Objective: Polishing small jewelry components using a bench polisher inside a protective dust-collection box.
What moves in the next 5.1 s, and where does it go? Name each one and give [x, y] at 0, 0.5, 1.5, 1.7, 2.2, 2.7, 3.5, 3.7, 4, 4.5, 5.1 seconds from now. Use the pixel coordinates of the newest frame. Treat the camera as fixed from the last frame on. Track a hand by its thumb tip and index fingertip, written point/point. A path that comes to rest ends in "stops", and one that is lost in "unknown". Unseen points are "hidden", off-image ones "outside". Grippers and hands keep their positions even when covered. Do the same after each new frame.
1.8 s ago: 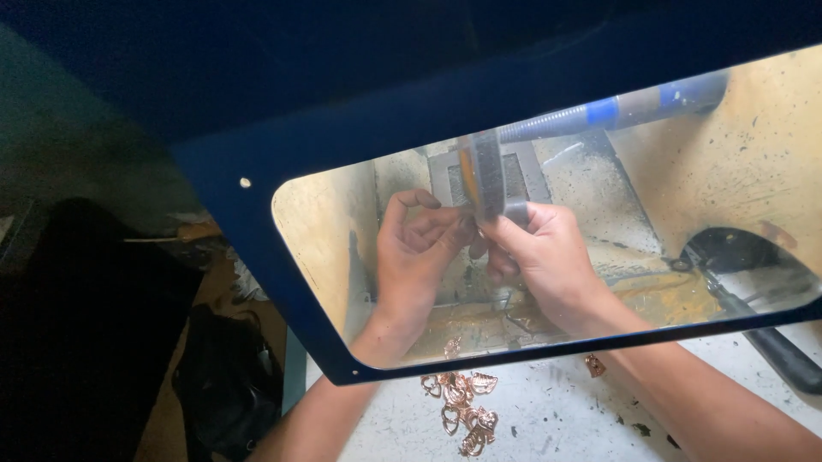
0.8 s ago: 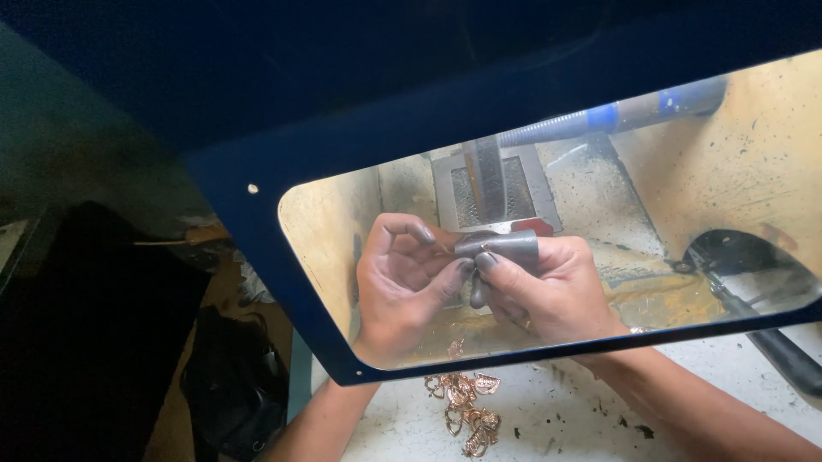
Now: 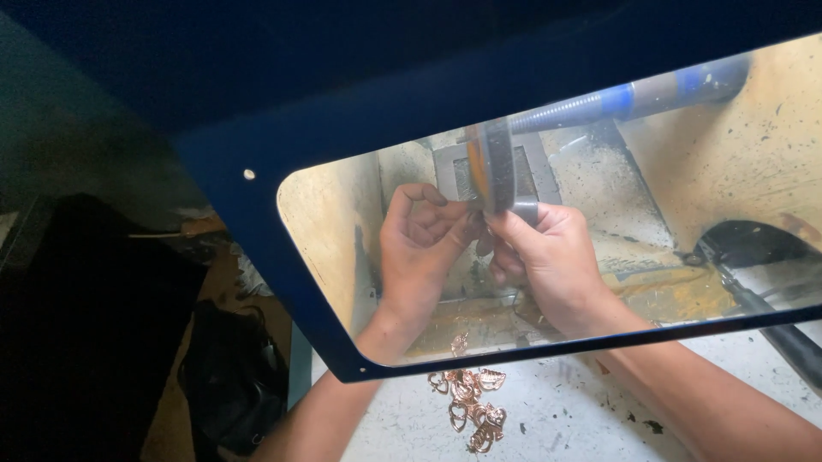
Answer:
rose-gold openwork pendant: [492, 218] [487, 216] hidden hidden [481, 251] [493, 259] [480, 236] [486, 229] [500, 223] [484, 224] [486, 217]
left hand: [482, 217]/[447, 198] [473, 234]/[431, 210] [479, 217]/[448, 203] [474, 214]/[442, 199] [473, 264]/[471, 227] [469, 248]/[475, 238] [470, 237]/[453, 231] [479, 230]/[458, 225] [481, 225]/[454, 215] [472, 234]/[456, 217] [483, 225]/[472, 218]
right hand: [483, 210]/[496, 252] [471, 225]/[491, 270] [477, 208]/[492, 249] [474, 212]/[487, 245] [479, 265]/[493, 296] [494, 247]/[491, 284] [480, 254]/[480, 253] [491, 239]/[491, 248] [505, 222]/[530, 256] [488, 240]/[481, 249] [494, 222]/[478, 228]

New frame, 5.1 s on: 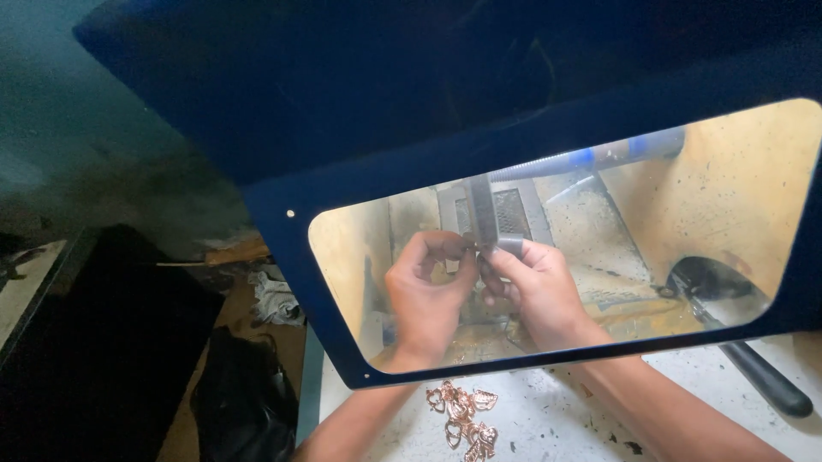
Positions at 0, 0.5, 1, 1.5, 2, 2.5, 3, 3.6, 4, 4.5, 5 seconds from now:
rose-gold openwork pendant: [477, 249] [478, 260] [496, 252] [487, 261] [478, 271] [471, 276] [461, 269] [473, 237] [467, 244] [460, 254] [470, 261]
left hand: [473, 256]/[463, 250] [472, 281]/[462, 299] [486, 257]/[478, 277] [476, 255]/[464, 278] [498, 306]/[469, 311] [461, 276]/[445, 263] [456, 263]/[442, 258] [463, 240]/[462, 230] [462, 242]/[462, 222] [452, 241]/[448, 222] [466, 257]/[454, 237]
right hand: [484, 254]/[471, 259] [479, 273]/[481, 299] [494, 254]/[486, 265] [485, 247]/[484, 267] [478, 278]/[487, 313] [477, 287]/[488, 320] [470, 298]/[467, 307] [485, 255]/[493, 275] [490, 250]/[487, 263] [464, 274]/[477, 298] [481, 255]/[495, 291]

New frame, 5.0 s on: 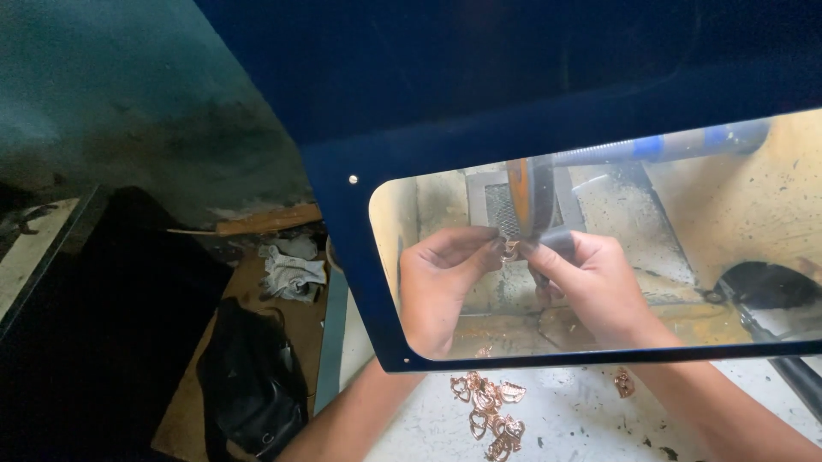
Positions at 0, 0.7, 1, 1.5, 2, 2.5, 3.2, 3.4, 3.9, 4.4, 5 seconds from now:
rose-gold openwork pendant: [510, 249] [515, 226] [516, 236] [516, 243] [520, 245] [518, 237] [514, 227] [512, 230] [526, 268] [534, 243] hidden
thin metal wire: hidden hidden hidden hidden [467, 258] [483, 233] hidden hidden hidden hidden hidden
left hand: [509, 244]/[495, 223] [516, 244]/[503, 225] [518, 237]/[502, 225] [498, 237]/[495, 216] [507, 244]/[506, 232] [516, 231]/[522, 229] [514, 229]/[513, 225] [505, 237]/[504, 230] [509, 273]/[505, 257] [518, 239]/[488, 236] [517, 234]/[485, 232]
right hand: [521, 243]/[532, 283] [520, 241]/[517, 255] [529, 235]/[528, 253] [529, 249]/[538, 276] [529, 255]/[544, 287] [542, 230]/[559, 248] [531, 233]/[543, 254] [522, 239]/[540, 266] [527, 275]/[514, 266] [531, 253]/[528, 271] [540, 239]/[548, 253]

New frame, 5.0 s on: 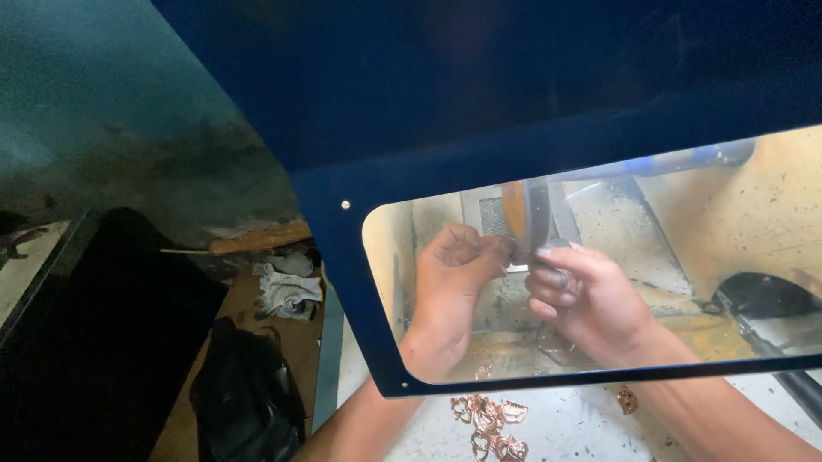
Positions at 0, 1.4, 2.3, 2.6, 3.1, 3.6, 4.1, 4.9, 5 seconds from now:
rose-gold openwork pendant: hidden [514, 266] [510, 240] [503, 240] [520, 263] [522, 260] [524, 249] [570, 316] [574, 326]
left hand: [512, 250]/[480, 249] [501, 289]/[496, 275] [515, 255]/[492, 258] [523, 267]/[501, 263] [520, 294]/[501, 274] [511, 257]/[483, 258] [514, 239]/[477, 244] [530, 311]/[526, 289] [525, 304]/[526, 285]
right hand: [536, 254]/[544, 268] [525, 272]/[536, 301] [532, 247]/[539, 281] [526, 250]/[531, 278] [522, 266]/[531, 291] [535, 259]/[557, 281] [535, 251]/[546, 267] [570, 312]/[563, 285] [589, 331]/[582, 312]

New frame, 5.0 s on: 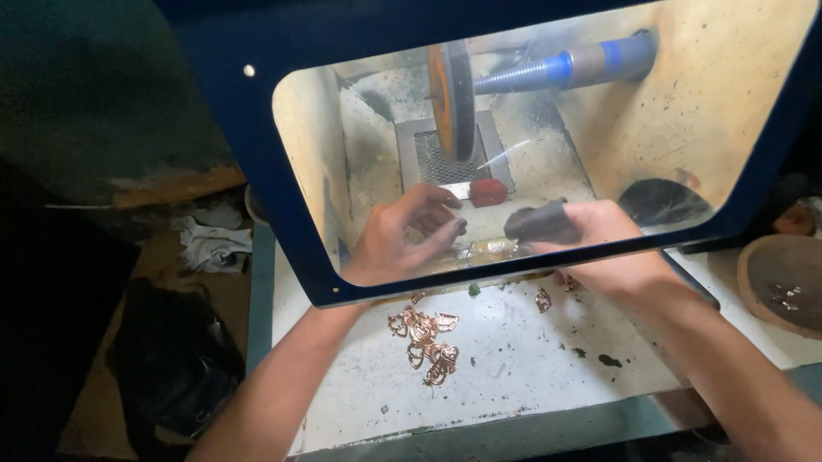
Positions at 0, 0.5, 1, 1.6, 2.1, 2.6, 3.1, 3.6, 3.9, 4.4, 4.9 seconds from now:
rose-gold openwork pendant: [503, 243] [517, 287] stops
small green polishing compound lump: [474, 290] [474, 290] hidden hidden hidden hidden [453, 215] [440, 176] stops
left hand: [459, 225]/[459, 207] [433, 198]/[443, 184] [412, 178]/[426, 174] [399, 172]/[418, 172] [426, 196]/[416, 207] [419, 189]/[422, 202] [408, 171]/[415, 198] [409, 172]/[417, 194] [411, 177]/[419, 195] stops
right hand: [516, 246]/[510, 231] [566, 240]/[575, 258] [471, 227]/[466, 217] [466, 312]/[455, 286] [483, 264]/[482, 264] [475, 288]/[497, 283] [454, 223]/[456, 183] [438, 172]/[449, 154] [443, 166]/[455, 148] [444, 163]/[456, 146] [453, 166]/[466, 151]

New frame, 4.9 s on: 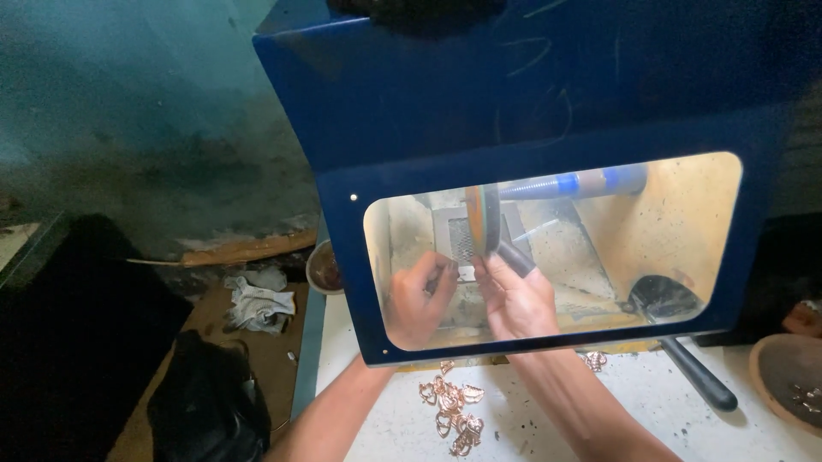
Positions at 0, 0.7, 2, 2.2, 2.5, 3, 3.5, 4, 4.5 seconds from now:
rose-gold openwork pendant: [446, 367] [446, 367] [446, 367] [446, 367] [456, 342] [473, 300] [474, 279] [473, 263] [484, 263]
left hand: [452, 261]/[458, 273] [450, 264]/[456, 276] [437, 258]/[446, 272] [426, 253]/[440, 267] [427, 252]/[441, 264] [457, 270]/[462, 274] [467, 280]/[461, 261] [465, 262]/[455, 246] [478, 258]/[455, 248]
right hand: [485, 251]/[496, 239] [492, 251]/[505, 240] [471, 329]/[478, 325] [457, 351]/[464, 333] [463, 349]/[459, 330] [473, 300]/[489, 276] [479, 286]/[492, 240] [475, 267]/[496, 235] [485, 260]/[513, 222]

